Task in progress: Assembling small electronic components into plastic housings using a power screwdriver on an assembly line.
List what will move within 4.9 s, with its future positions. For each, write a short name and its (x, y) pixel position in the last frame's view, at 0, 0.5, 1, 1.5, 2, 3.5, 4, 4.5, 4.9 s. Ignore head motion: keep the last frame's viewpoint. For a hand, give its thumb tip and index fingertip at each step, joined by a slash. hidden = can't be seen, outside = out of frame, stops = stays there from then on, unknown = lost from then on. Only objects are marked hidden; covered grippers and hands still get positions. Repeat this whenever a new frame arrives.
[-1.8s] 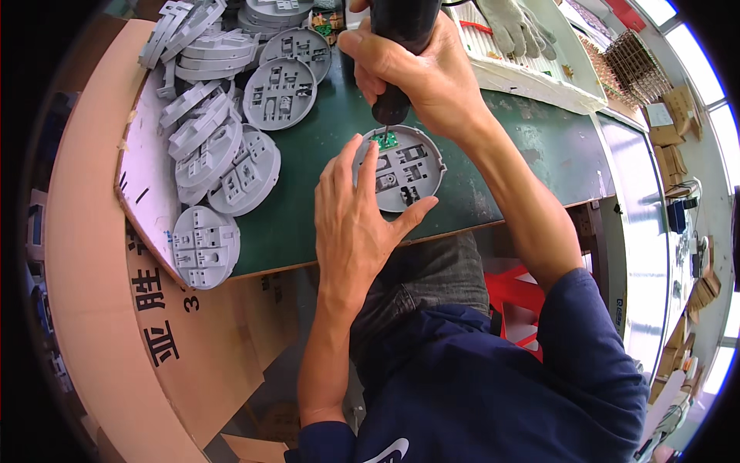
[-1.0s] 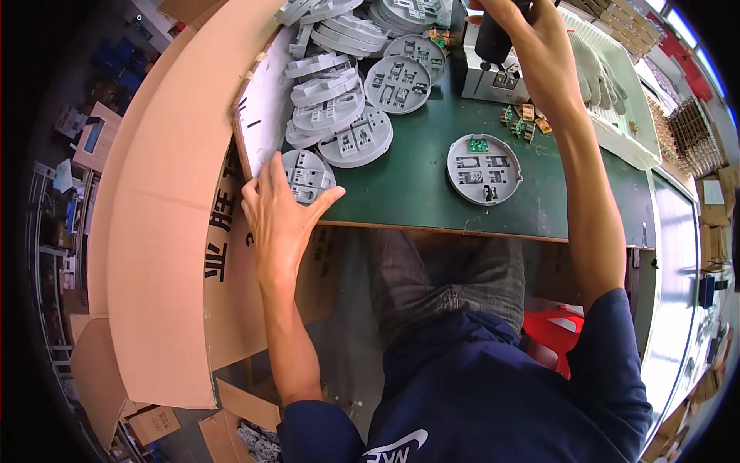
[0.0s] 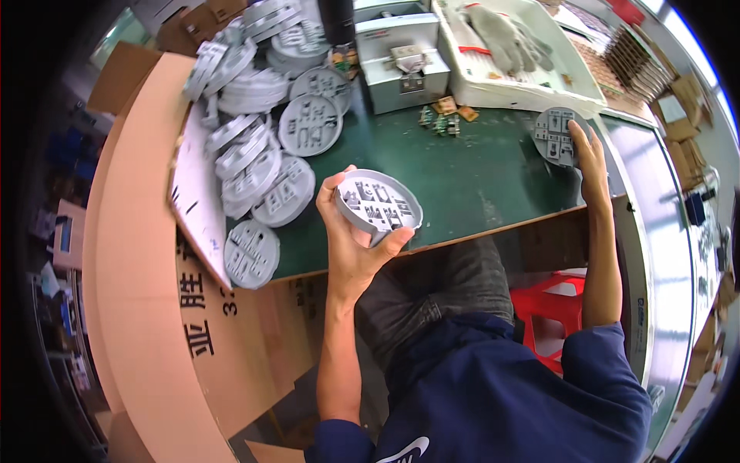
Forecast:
round grey plastic housing: (561, 137) (562, 154) stops
round grey plastic housing: (378, 203) (405, 200) (395, 196) (395, 200) (410, 161) (410, 161) (410, 161) (416, 169) (415, 170)
small green and orange circuit board: hidden hidden (458, 122) (474, 117) (449, 161) (443, 186) (444, 132) (410, 141) (408, 147)
left hand: (408, 234)/(333, 170) (382, 189)/(379, 154) (388, 211)/(358, 174) (434, 226)/(365, 183) (437, 179)/(422, 157) (432, 195)/(428, 181) (432, 205)/(390, 128) (442, 198)/(392, 142) (439, 199)/(392, 145)
right hand: (573, 122)/(569, 122) (548, 130)/(559, 108) (450, 135)/(461, 113) (465, 131)/(464, 108) (447, 178)/(440, 145) (449, 189)/(429, 175) (453, 145)/(445, 130) (419, 144)/(414, 127) (419, 151)/(413, 131)

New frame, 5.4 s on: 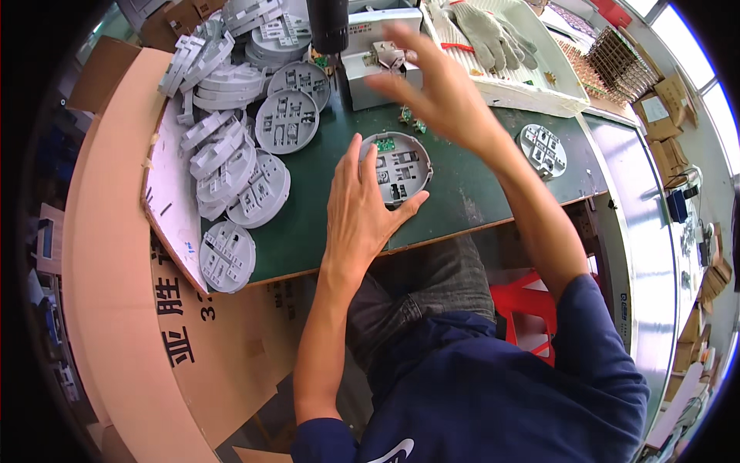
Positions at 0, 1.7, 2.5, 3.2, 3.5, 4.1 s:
black power screwdriver: (328, 23) (399, 54) (371, 49) outside stops
round grey plastic housing: (394, 168) (395, 171) (395, 171) (387, 169) (392, 164) (553, 139)
round grey plastic housing: (227, 256) (227, 256) (227, 256) (234, 248) (231, 258) (353, 204)
left hand: (423, 195)/(369, 145) (418, 197)/(373, 147) (423, 198)/(370, 146) (264, 263)/(206, 226) (254, 273)/(198, 227) (380, 240)/(305, 168)
right hand: (371, 81)/(374, 37) (359, 42)/(370, 46) (328, 62)/(331, 38) (381, 188)/(379, 124) (403, 186)/(392, 149) (569, 127)/(561, 129)

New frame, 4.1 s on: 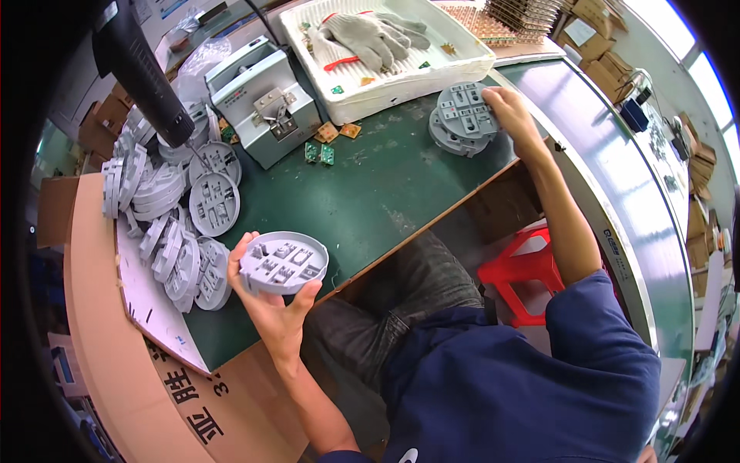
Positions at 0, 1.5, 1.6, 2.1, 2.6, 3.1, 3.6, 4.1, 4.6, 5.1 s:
round grey plastic housing: (467, 110) (610, 193) stops
round grey plastic housing: (283, 262) (297, 232) (302, 225) (330, 221) (324, 218) (324, 218) (324, 218) (324, 218) (330, 211) (330, 211)
small green and orange circuit board: (327, 154) (327, 154) (327, 154) (334, 148) (339, 186) (310, 194) (317, 195) (323, 169) (315, 187) (314, 191)
left hand: (318, 284)/(237, 243) (343, 247)/(272, 227) (343, 244)/(273, 226) (358, 257)/(316, 205) (325, 194)/(318, 183) (309, 202)/(300, 192) (313, 211)/(300, 196) (338, 224)/(297, 191) (363, 225)/(300, 190) (367, 226)/(310, 195)
right hand: (482, 90)/(477, 94) (413, 130)/(400, 99) (352, 156)/(344, 121) (343, 166)/(332, 144) (342, 199)/(331, 175) (330, 200)/(307, 177) (333, 201)/(311, 181) (338, 180)/(325, 163) (330, 189)/(317, 171) (344, 196)/(327, 180)

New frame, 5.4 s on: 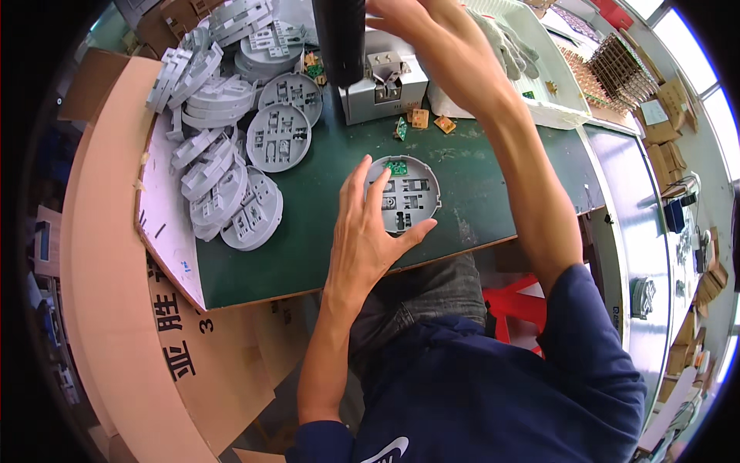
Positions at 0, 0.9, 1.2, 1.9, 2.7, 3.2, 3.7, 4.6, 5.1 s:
black power screwdriver: (341, 37) (407, 44) (428, 65) (408, 76) (382, 29) (313, 20) stops
round grey plastic housing: (402, 194) (400, 192) (404, 190) (404, 190) (400, 192) (400, 192) (432, 158) (544, 170) (544, 170)
round grey plastic housing: (279, 137) (279, 137) (279, 137) (279, 137) (279, 137) (281, 129) (327, 143) (374, 181) (377, 188)
small green and orange circuit board: (445, 124) (445, 124) (445, 124) (445, 124) (445, 124) (445, 124) (445, 124) (445, 124) (432, 132)
left hand: (432, 221)/(388, 169) (430, 219)/(383, 170) (432, 218)/(385, 166) (432, 219)/(383, 168) (364, 182)/(339, 147) (297, 150)/(290, 146) (329, 186)/(331, 179) (399, 203)/(354, 149) (399, 199)/(374, 159)
right hand: outside outside (378, 60)/(373, 40) (358, 81)/(374, 84) outside (386, 143)/(395, 79) (449, 171)/(448, 151) (454, 139)/(465, 120) (439, 150)/(444, 108)

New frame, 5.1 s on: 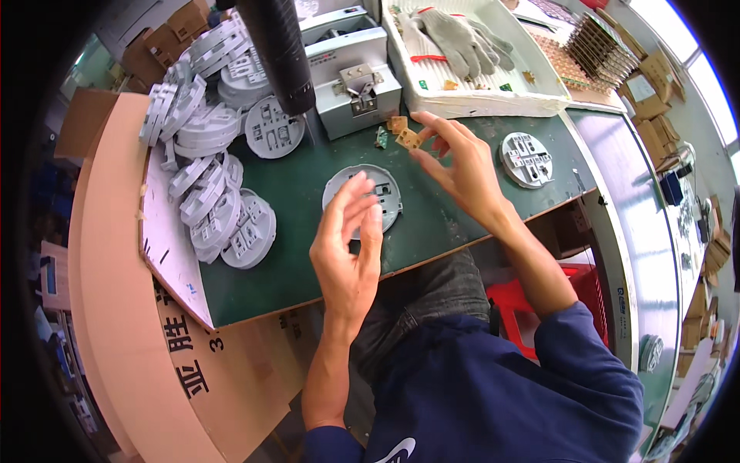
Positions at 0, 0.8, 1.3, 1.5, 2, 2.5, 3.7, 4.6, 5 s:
black power screwdriver: (280, 49) (280, 49) (280, 49) (280, 49) (280, 49) (280, 49) (280, 49) (280, 49) (349, 48)
small green and orange circuit board: (408, 139) (382, 199) (398, 194) (404, 200) (410, 207) (363, 171) (357, 177) stops
left hand: (379, 208)/(353, 173) (368, 199)/(381, 190) (384, 207)/(381, 192) (388, 210)/(386, 195) (391, 217)/(389, 202) (394, 231)/(342, 172) (396, 226)/(346, 178) stops
right hand: (418, 156)/(417, 114) (395, 213)/(380, 182) (403, 208)/(392, 184) (407, 216)/(393, 187) (410, 226)/(392, 194) (374, 178)/(370, 157) (388, 185)/(369, 174) (327, 46)/(330, 6) outside

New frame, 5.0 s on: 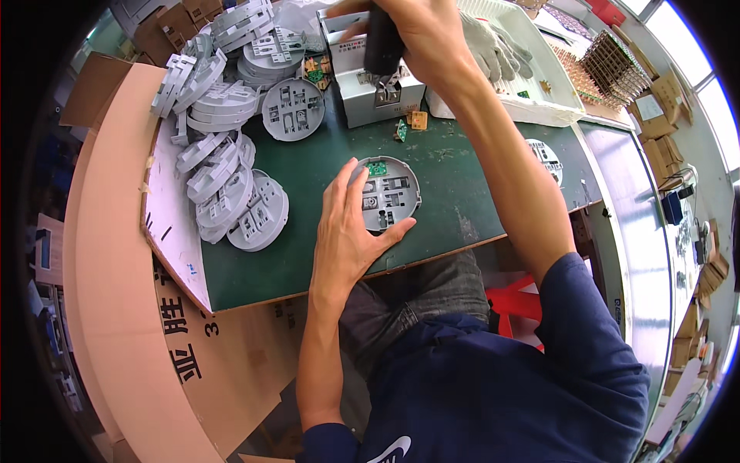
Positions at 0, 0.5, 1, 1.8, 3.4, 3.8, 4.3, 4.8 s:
black power screwdriver: (385, 35) (394, 34) (401, 68) (377, 80) outside stops
round grey plastic housing: (383, 193) (386, 192) (387, 190) (387, 190) (423, 199) (439, 243) (541, 161) (538, 162)
left hand: (413, 220)/(364, 168) (412, 221)/(365, 169) (412, 220)/(364, 167) (410, 218)/(367, 165) (408, 185)/(401, 193) (434, 223)/(433, 215) (435, 207)/(429, 184) (436, 211)/(432, 188)
right hand: outside outside (359, 52)/(361, 53) (332, 85)/(339, 71) (446, 224)/(447, 136) (454, 275)/(419, 213) (539, 183)/(536, 124) (532, 197)/(527, 134)

